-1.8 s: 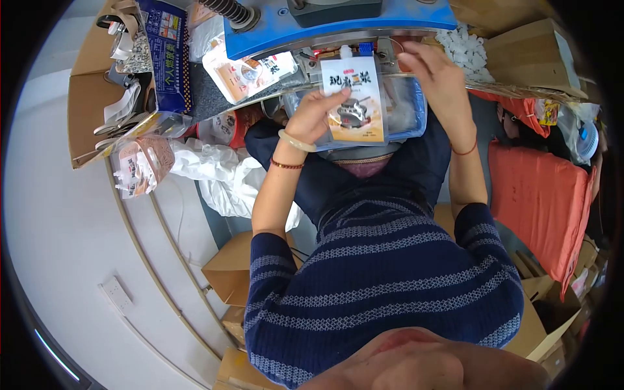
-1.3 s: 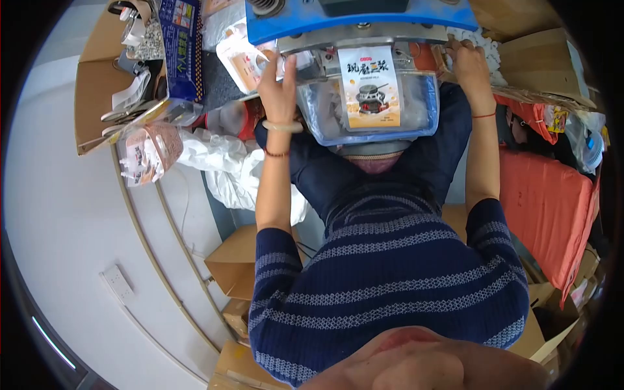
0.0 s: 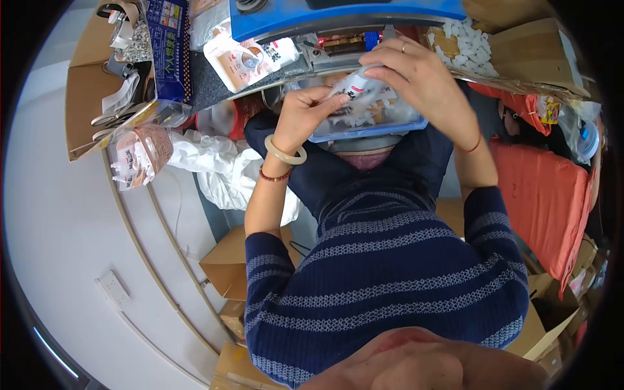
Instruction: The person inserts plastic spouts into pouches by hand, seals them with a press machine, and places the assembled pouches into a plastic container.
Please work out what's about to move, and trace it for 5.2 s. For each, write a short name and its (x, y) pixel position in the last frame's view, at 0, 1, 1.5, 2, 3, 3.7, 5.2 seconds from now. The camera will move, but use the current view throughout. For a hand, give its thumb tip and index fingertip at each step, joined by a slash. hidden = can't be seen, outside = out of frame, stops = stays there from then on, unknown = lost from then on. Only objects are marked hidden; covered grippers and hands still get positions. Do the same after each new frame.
printed soy milk pouch: (353, 92) (356, 76) hidden hidden hidden hidden hidden
printed soy milk pouch: (252, 60) (269, 81) (336, 88) (361, 86) (356, 75) (356, 75) hidden
printed soy milk pouch: hidden hidden (262, 60) (262, 60) (262, 60) (311, 85) (354, 73)
printed soy milk pouch: hidden hidden hidden hidden hidden (250, 60) (288, 78)
white plastic spout: hidden (442, 52) (356, 70) (378, 53) hidden hidden hidden
left hand: (344, 105)/(344, 103) (273, 94)/(278, 81) (327, 101)/(329, 92) (354, 90)/(354, 87) (309, 69)/(299, 64) (310, 98)/(307, 92) (282, 97)/(286, 81)
right hand: (375, 72)/(370, 59) (449, 55)/(448, 42) (363, 73)/(356, 58) (384, 57)/(381, 45) (440, 52)/(436, 44) (396, 85)/(389, 74) (371, 96)/(365, 81)

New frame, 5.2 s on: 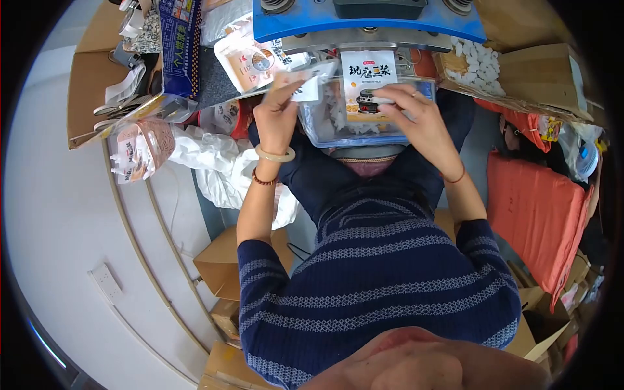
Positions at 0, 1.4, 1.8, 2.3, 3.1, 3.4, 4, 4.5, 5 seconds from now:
printed soy milk pouch: (302, 83) (368, 86) hidden hidden hidden hidden hidden hidden hidden
printed soy milk pouch: (258, 62) (292, 87) (360, 115) (374, 91) (368, 101) hidden hidden hidden hidden
printed soy milk pouch: hidden hidden (269, 63) (269, 63) (336, 92) (354, 91) (381, 97) stops
printed soy milk pouch: hidden hidden hidden hidden (264, 62) (264, 62) (264, 62) (253, 61) (327, 98)
white plastic spout: hidden (385, 99) (372, 93) hidden hidden hidden hidden hidden hidden
white plastic spout: hidden hidden hidden hidden (367, 72) (386, 80) (371, 49) (372, 54) (372, 61)
left hand: (293, 101)/(299, 85) (284, 100)/(288, 83) (346, 118)/(346, 117) (361, 74)/(368, 79) (326, 103)/(326, 90) (333, 104)/(332, 94) (358, 79)/(364, 77) (296, 66)/(277, 48) (330, 104)/(324, 93)
right hand: (384, 109)/(379, 93) (389, 105)/(386, 91) (375, 95)/(371, 80) (453, 48)/(452, 39) (376, 79)/(370, 62) (390, 84)/(386, 69) (433, 64)/(437, 51) (455, 48)/(459, 38) (380, 97)/(380, 81)

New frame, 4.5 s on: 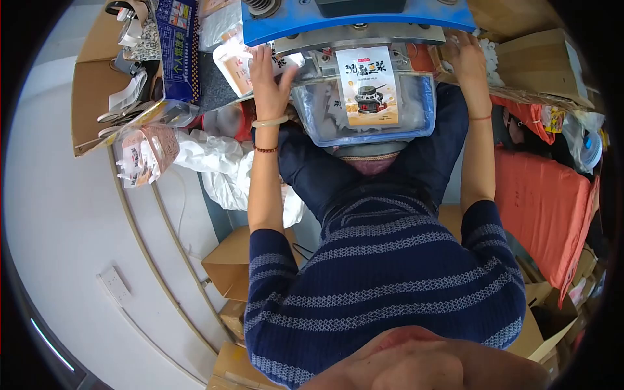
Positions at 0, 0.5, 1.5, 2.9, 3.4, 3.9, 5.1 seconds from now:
printed soy milk pouch: (250, 64) (322, 97) (367, 82) hidden hidden hidden hidden
printed soy milk pouch: hidden (257, 64) (251, 64) (364, 84) (364, 84) hidden hidden
printed soy milk pouch: hidden hidden hidden (252, 64) (262, 74) (326, 86) (363, 84)
printed soy milk pouch: hidden hidden hidden hidden hidden (259, 66) (272, 84)
left hand: (292, 67)/(273, 50) (325, 102)/(319, 92) (292, 83)/(280, 60) (290, 70)/(270, 52) (268, 83)/(270, 69) (312, 101)/(314, 88) (280, 99)/(284, 86)
right hand: (451, 41)/(454, 30) (371, 92)/(371, 77) (464, 45)/(464, 40) (458, 45)/(457, 35) (363, 86)/(360, 70) (364, 87)/(363, 72) (437, 77)/(436, 62)

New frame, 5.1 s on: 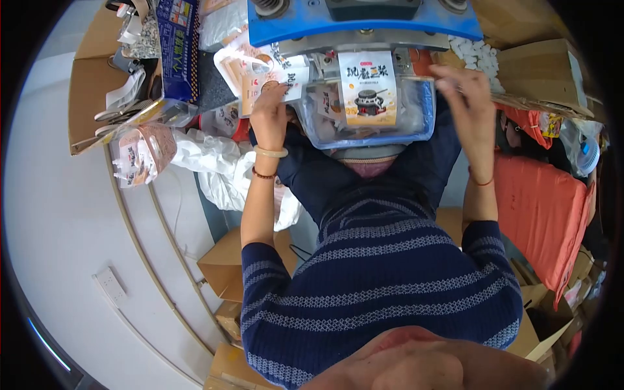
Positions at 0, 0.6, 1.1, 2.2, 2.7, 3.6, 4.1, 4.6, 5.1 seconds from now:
printed soy milk pouch: (273, 86) (358, 131) (369, 87) hidden hidden hidden hidden hidden hidden
printed soy milk pouch: hidden (266, 68) (266, 68) (366, 114) (367, 88) hidden hidden hidden hidden
printed soy milk pouch: hidden hidden hidden (260, 68) (251, 68) (365, 115) (368, 88) (368, 88) hidden
printed soy milk pouch: hidden hidden hidden hidden hidden (262, 68) (254, 70) (315, 92) (359, 118)
white plastic spout: hidden hidden hidden hidden (457, 52) (370, 63) hidden hidden hidden
left hand: (281, 101)/(285, 88) (353, 118)/(358, 116) (338, 73)/(339, 76) (359, 92)/(366, 93) (290, 74)/(275, 58) (357, 96)/(365, 97) (296, 70)/(276, 55) (304, 104)/(304, 91) (354, 118)/(357, 115)
right hand: (441, 84)/(441, 70) (372, 95)/(371, 81) (451, 67)/(451, 66) (415, 68)/(412, 55) (459, 60)/(456, 45) (404, 69)/(407, 54) (449, 52)/(452, 41) (380, 102)/(376, 88) (374, 88)/(372, 72)

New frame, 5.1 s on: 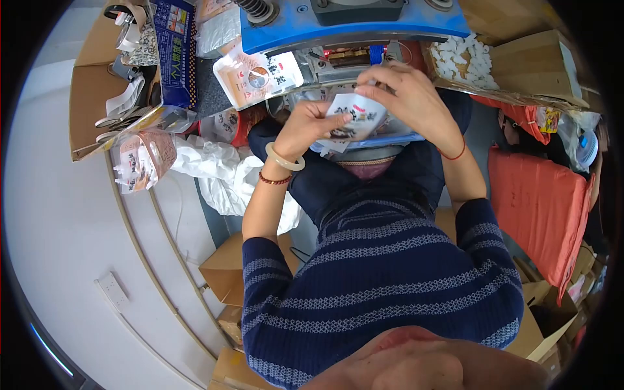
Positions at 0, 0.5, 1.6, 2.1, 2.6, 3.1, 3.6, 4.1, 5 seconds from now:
printed soy milk pouch: (351, 119) (361, 92) hidden hidden hidden hidden hidden hidden hidden
printed soy milk pouch: (260, 76) (260, 76) (275, 72) (323, 95) (356, 100) (360, 93) (360, 93) (360, 93) hidden
small stack of printed pouches: (256, 77) (256, 77) (256, 77) (256, 77) (256, 77) (253, 76) (261, 68) (241, 54) (239, 56)
white plastic spout: hidden hidden (358, 112) (351, 77) hidden hidden hidden hidden hidden
left hand: (347, 120)/(351, 117) (348, 83)/(353, 85) (281, 93)/(278, 75) (310, 108)/(311, 95) (350, 86)/(359, 87) (252, 75)/(226, 69) (247, 68)/(228, 58) (232, 54)/(217, 50) (353, 129)/(356, 109)
right hand: (365, 89)/(363, 73) (438, 54)/(439, 51) (362, 114)/(359, 102) (356, 89)/(353, 74) (413, 67)/(414, 52) (440, 46)/(441, 35) (441, 45)/(443, 39) (440, 43)/(442, 38) (436, 45)/(439, 38)

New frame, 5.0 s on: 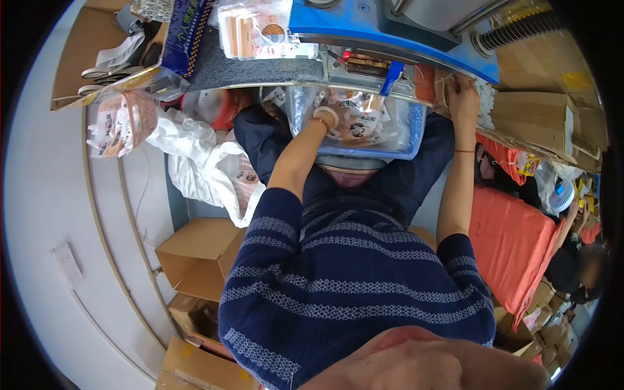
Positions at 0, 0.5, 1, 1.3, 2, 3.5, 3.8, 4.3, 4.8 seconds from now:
printed soy milk pouch: hidden hidden (316, 90) (358, 110) (371, 104) hidden hidden hidden hidden
printed soy milk pouch: hidden hidden hidden hidden hidden (356, 100) (359, 139) (376, 98) (376, 98)
printed soy milk pouch: hidden hidden hidden hidden hidden hidden hidden (278, 42) (308, 86)
left hand: (342, 135)/(349, 116) (305, 67)/(285, 34) (296, 104)/(303, 89) (346, 122)/(345, 114) (367, 88)/(372, 89) (337, 110)/(340, 100) (358, 129)/(362, 128) (337, 75)/(338, 71) (295, 98)/(300, 86)
right hand: (451, 77)/(455, 72) (465, 85)/(468, 79) (420, 114)/(421, 103) (397, 113)/(400, 96) (461, 88)/(464, 78) (396, 107)/(400, 91) (392, 104)/(391, 92) (454, 83)/(458, 76) (386, 120)/(386, 107)

